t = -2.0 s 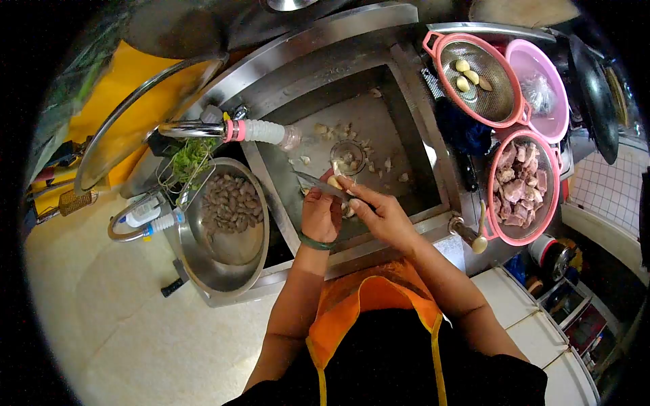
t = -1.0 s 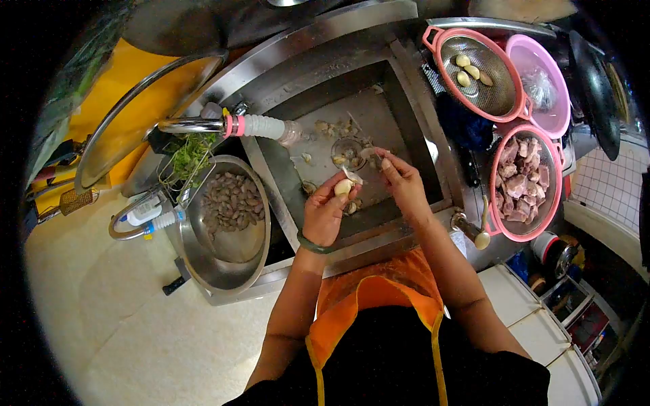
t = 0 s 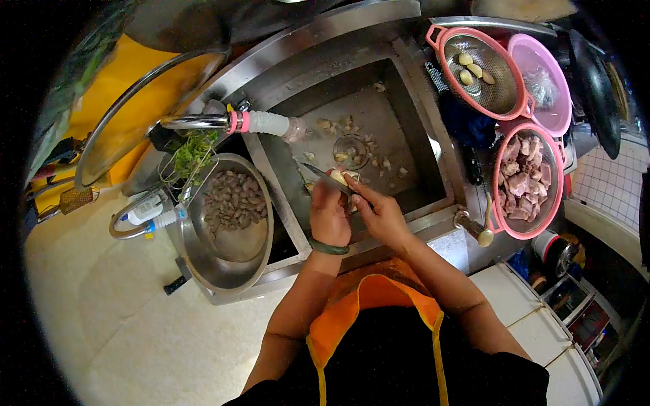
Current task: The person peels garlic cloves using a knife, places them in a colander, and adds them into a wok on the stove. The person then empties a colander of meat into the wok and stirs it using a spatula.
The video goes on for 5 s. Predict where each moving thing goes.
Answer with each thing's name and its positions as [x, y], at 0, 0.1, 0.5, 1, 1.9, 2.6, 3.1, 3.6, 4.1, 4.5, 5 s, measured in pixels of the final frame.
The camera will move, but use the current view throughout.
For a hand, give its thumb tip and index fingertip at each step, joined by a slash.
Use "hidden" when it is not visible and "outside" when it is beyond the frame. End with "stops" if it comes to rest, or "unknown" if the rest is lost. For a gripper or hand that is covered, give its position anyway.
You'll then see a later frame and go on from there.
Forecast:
small paring knife: [331, 181] [330, 180] [345, 161] [334, 170] [362, 152] [359, 154] [347, 161] [345, 166] [387, 152] [369, 143] [388, 144]
garlic clove: [338, 178] [336, 177] [345, 185] [343, 185] [345, 182] [357, 176] [347, 175] [348, 166] [346, 172] [314, 144] [333, 132]
left hand: [334, 186]/[334, 171] [334, 186]/[332, 172] [339, 186]/[340, 173] [336, 184]/[343, 176] [334, 179]/[343, 173] [349, 178]/[358, 165] [343, 171]/[345, 158] [342, 170]/[350, 163] [338, 171]/[348, 161] [306, 143]/[317, 147] [325, 130]/[333, 128]
right hand: [354, 199]/[349, 179] [355, 198]/[349, 178] [365, 184]/[357, 171] [359, 190]/[348, 175] [374, 169]/[364, 165] [376, 172]/[362, 168] [371, 175]/[368, 152] [370, 183]/[364, 168] [390, 161]/[388, 146] [365, 171]/[367, 174] [381, 169]/[381, 175]

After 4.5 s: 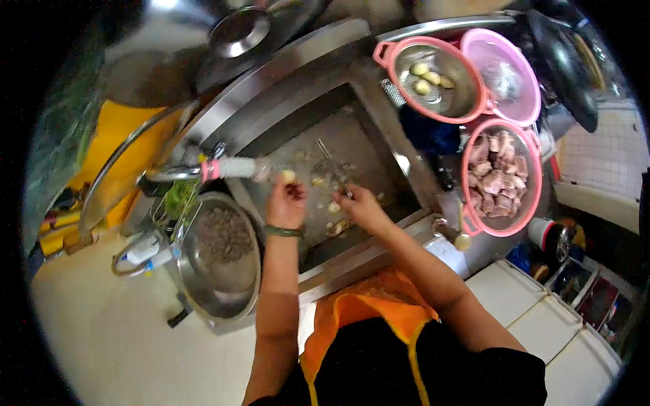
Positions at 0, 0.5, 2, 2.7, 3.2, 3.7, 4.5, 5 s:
small paring knife: [335, 170] [353, 167] [371, 172] [344, 186] [314, 208] [314, 204] [313, 206] [343, 189]
garlic clove: [287, 177] [300, 164] [438, 72] stops
garlic clove: hidden hidden hidden [326, 194] [323, 203] [327, 209] stops
left hand: [279, 177]/[290, 179] [291, 164]/[299, 161] [342, 230]/[339, 223] [321, 192]/[324, 187] [317, 200]/[325, 196] [318, 206]/[324, 204] [320, 209]/[327, 206] [320, 212]/[326, 197]
right hand: [334, 196]/[337, 199] [349, 192]/[352, 198] [365, 192]/[363, 195] [355, 199]/[350, 193] [338, 218]/[332, 198] [338, 219]/[329, 201] [343, 219]/[334, 205] [354, 208]/[352, 185]

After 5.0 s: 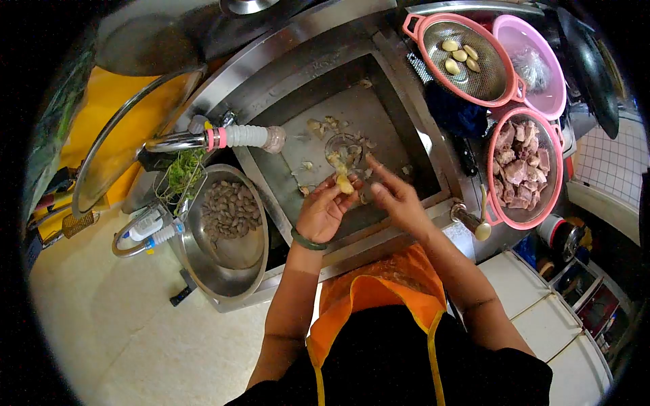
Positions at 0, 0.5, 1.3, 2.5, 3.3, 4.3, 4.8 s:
small paring knife: [364, 164] [336, 185] [339, 172] [333, 156] [366, 146] [353, 145] [321, 150]
garlic clove: [344, 184] [341, 179] [339, 185] [330, 183] [289, 129] [312, 136] [326, 151]
left hand: [337, 188]/[344, 172] [336, 192]/[337, 182] [329, 189]/[333, 178] [325, 183]/[328, 167] [278, 118]/[288, 116] [307, 137]/[308, 131] [317, 154]/[319, 145]
right hand: [374, 186]/[373, 161] [362, 203]/[356, 182] [362, 188]/[355, 171] [354, 171]/[346, 179] [380, 161]/[374, 170] [360, 160]/[356, 146] [339, 164]/[335, 144]

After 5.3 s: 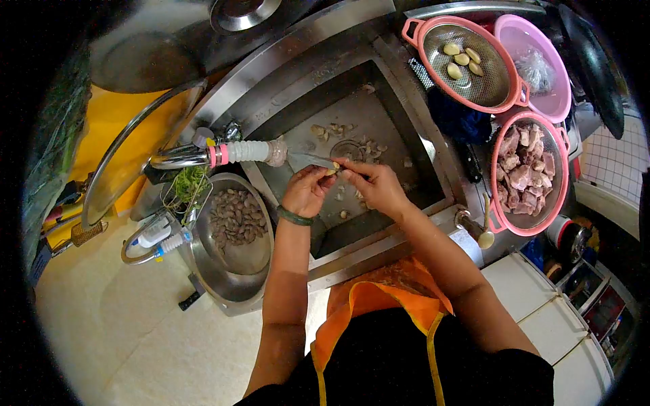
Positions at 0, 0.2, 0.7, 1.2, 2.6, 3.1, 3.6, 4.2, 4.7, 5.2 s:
small paring knife: [321, 161] [351, 150] [376, 174] [407, 151] [370, 167] [339, 180] [339, 183] [350, 180] [371, 153] [337, 184]
garlic clove: [332, 168] [328, 161] [427, 73] [440, 55] stops
garlic clove: hidden hidden hidden hidden [353, 164] [350, 180] [352, 191] [355, 191] [349, 191] [343, 185]
left hand: [319, 169]/[325, 162] [317, 162]/[324, 155] [429, 75]/[425, 61] [355, 195]/[351, 192] [350, 163]/[352, 157] [343, 185]/[350, 175] [347, 187]/[353, 182] [346, 187]/[348, 189] [341, 185]/[353, 181] [335, 187]/[340, 178]
right hand: [344, 176]/[339, 161] [358, 156]/[350, 148] [367, 173]/[364, 180] [399, 169]/[393, 174] [382, 180]/[375, 175] [359, 194]/[356, 172] [363, 197]/[359, 178] [366, 187]/[360, 177] [382, 173]/[376, 167] [357, 202]/[356, 177]

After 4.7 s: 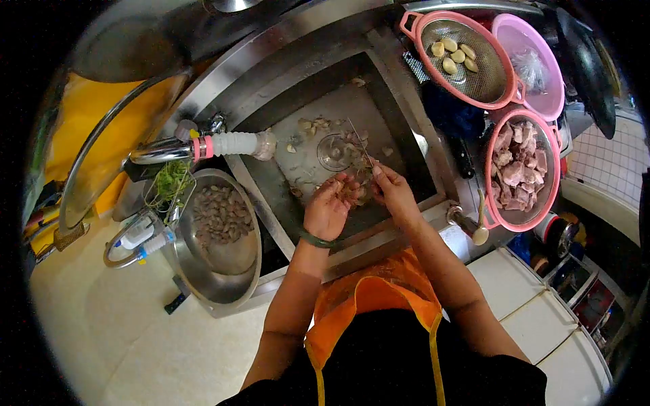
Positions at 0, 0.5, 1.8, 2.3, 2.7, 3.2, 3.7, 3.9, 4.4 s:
small paring knife: [363, 147] [328, 179] [319, 176] [329, 167] [320, 175] [319, 177] [328, 156] [328, 159] [370, 139]
garlic clove: [340, 187] [334, 180] [330, 190] [331, 184] [332, 189] [329, 185] [331, 178] [326, 177] [319, 176]
left hand: [332, 180]/[344, 176] [326, 182]/[331, 172] [332, 192]/[326, 189] [329, 187]/[324, 184] [329, 188]/[326, 187] [328, 188]/[325, 186] [325, 184]/[322, 180] [316, 177]/[321, 171] [312, 176]/[318, 168]
right hand: [374, 168]/[367, 162] [349, 198]/[348, 172] [342, 194]/[338, 178] [347, 189]/[342, 172] [347, 198]/[338, 180] [345, 197]/[338, 179] [348, 180]/[336, 173] [347, 181]/[337, 173] [374, 167]/[366, 155]

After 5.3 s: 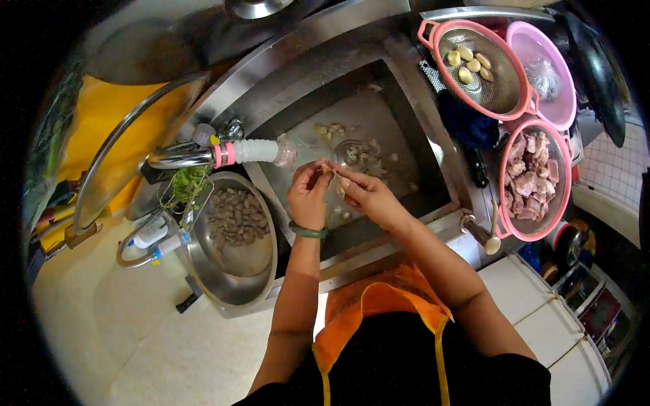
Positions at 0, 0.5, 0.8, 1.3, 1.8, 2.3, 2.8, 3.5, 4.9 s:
small paring knife: [331, 168] [316, 161] [312, 156] [326, 153] [310, 166] [310, 159] [308, 149] [311, 145] [302, 151]
garlic clove: [326, 167] [314, 166] [307, 163] [306, 165] [306, 164] [307, 160] [304, 161] [308, 159] hidden
left hand: [329, 172]/[323, 162] [318, 171]/[311, 165] [309, 166]/[308, 160] [302, 165]/[304, 155] [307, 168]/[305, 160] [307, 164]/[305, 157] [303, 160]/[301, 149] [301, 159]/[303, 150] [287, 158]/[290, 149]
right hand: [343, 183]/[330, 168] [330, 176]/[320, 165] [326, 172]/[318, 163] [333, 165]/[328, 148] [319, 175]/[312, 159] [319, 169]/[312, 158] [327, 163]/[320, 149] [329, 162]/[318, 158] [291, 156]/[295, 149]

